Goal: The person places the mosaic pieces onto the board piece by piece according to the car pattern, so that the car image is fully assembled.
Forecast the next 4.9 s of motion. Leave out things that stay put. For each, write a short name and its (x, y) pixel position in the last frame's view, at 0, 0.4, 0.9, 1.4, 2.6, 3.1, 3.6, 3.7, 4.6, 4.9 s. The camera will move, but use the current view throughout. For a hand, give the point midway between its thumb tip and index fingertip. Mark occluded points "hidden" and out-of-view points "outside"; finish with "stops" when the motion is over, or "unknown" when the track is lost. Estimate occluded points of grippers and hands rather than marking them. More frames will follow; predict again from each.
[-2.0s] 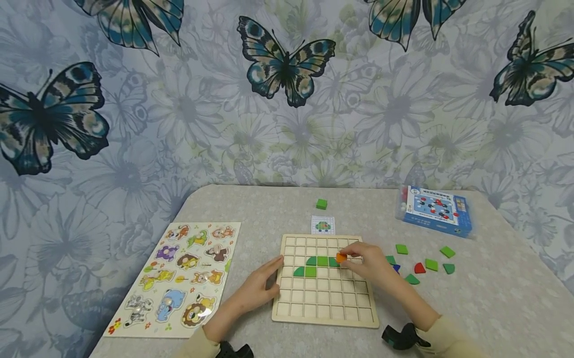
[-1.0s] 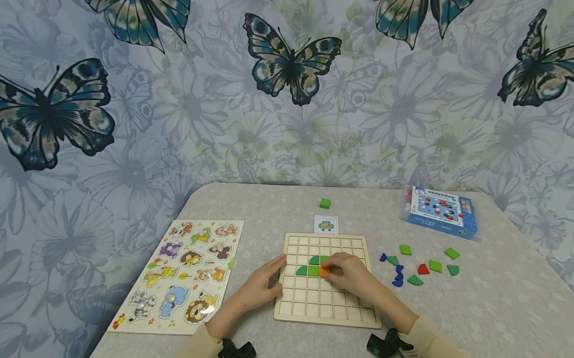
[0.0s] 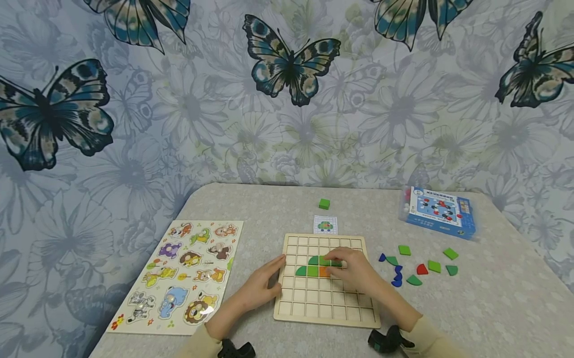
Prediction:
red quarter-circle tile: (422, 270) (422, 270) (422, 270) (419, 268) (416, 265) (380, 259) (339, 269) (337, 269) stops
right hand: (318, 264) (369, 246) (411, 255) (410, 268) (407, 264) (371, 258) (328, 269) (327, 269) (328, 270) (364, 253)

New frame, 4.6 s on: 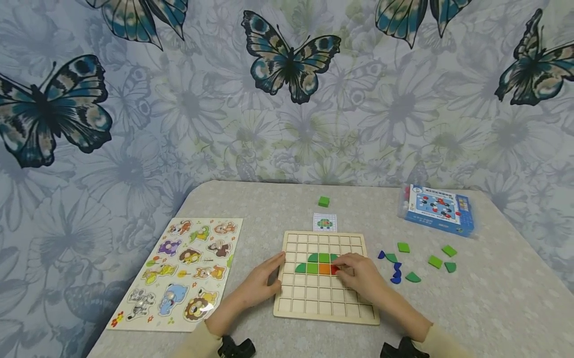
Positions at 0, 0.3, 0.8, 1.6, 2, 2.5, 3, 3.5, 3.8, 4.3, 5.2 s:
dark green quarter-circle tile: (391, 258) (391, 258) (390, 257) (391, 254) (391, 252) (379, 256) (350, 268) stops
right hand: (327, 267) (364, 251) (381, 256) (379, 253) (379, 252) (365, 255) (336, 269) (336, 270) (334, 270) (354, 254) (438, 262)

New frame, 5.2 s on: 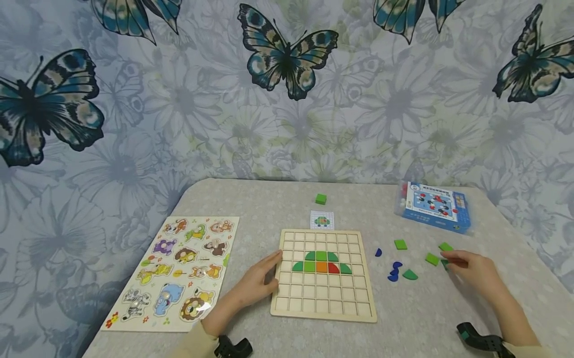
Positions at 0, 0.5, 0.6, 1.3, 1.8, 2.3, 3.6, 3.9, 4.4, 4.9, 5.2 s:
dark green quarter-circle tile: (446, 264) (446, 263) (447, 263) (444, 264) (405, 244) (330, 248) (297, 276) stops
right hand: (436, 260) (434, 262) (434, 261) (436, 265) (397, 243) (322, 251) (287, 277) (287, 279) (287, 279) (288, 277) (321, 255)

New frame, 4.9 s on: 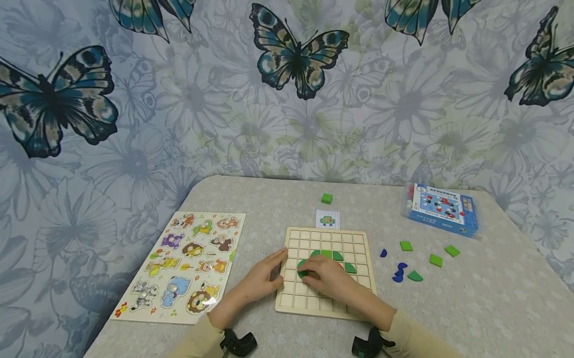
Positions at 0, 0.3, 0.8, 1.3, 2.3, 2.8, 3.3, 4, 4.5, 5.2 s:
light green square tile: (405, 246) (405, 246) (405, 246) (407, 245) (381, 240) (338, 258) (315, 274) stops
right hand: (294, 275) (326, 254) (397, 240) (397, 245) (373, 239) (329, 256) (306, 272) (304, 277) (305, 277) (422, 233)

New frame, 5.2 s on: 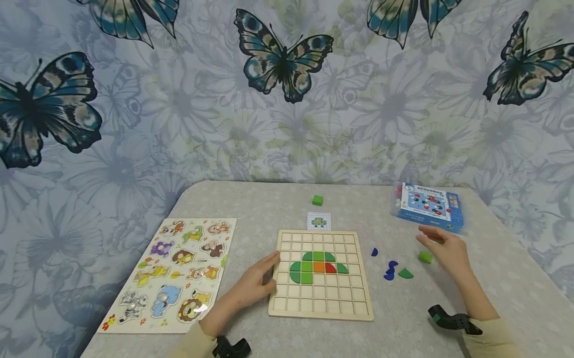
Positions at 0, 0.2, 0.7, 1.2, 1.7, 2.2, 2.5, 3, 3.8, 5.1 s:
light green square tile: (440, 247) (440, 247) (439, 246) (439, 246) (425, 236) (352, 246) (329, 262) (319, 277) stops
right hand: (410, 231) (430, 233) (436, 243) (434, 246) (418, 234) (346, 246) (320, 262) (310, 277) (309, 278) (420, 249)

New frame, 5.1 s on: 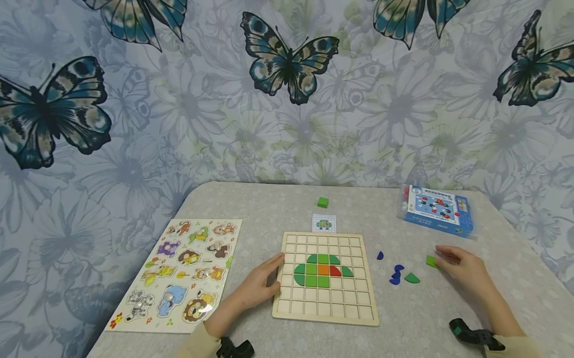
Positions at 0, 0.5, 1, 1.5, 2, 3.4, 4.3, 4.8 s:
light green square tile: (432, 262) (432, 260) (415, 249) (377, 255) (343, 274) (335, 282) stops
dark green quarter-circle tile: (412, 278) (412, 278) (412, 278) (412, 278) (412, 278) (412, 278) (410, 276) (378, 266)
right hand: (426, 253) (421, 258) (406, 248) (366, 255) (332, 274) (340, 277) (399, 274) (366, 266)

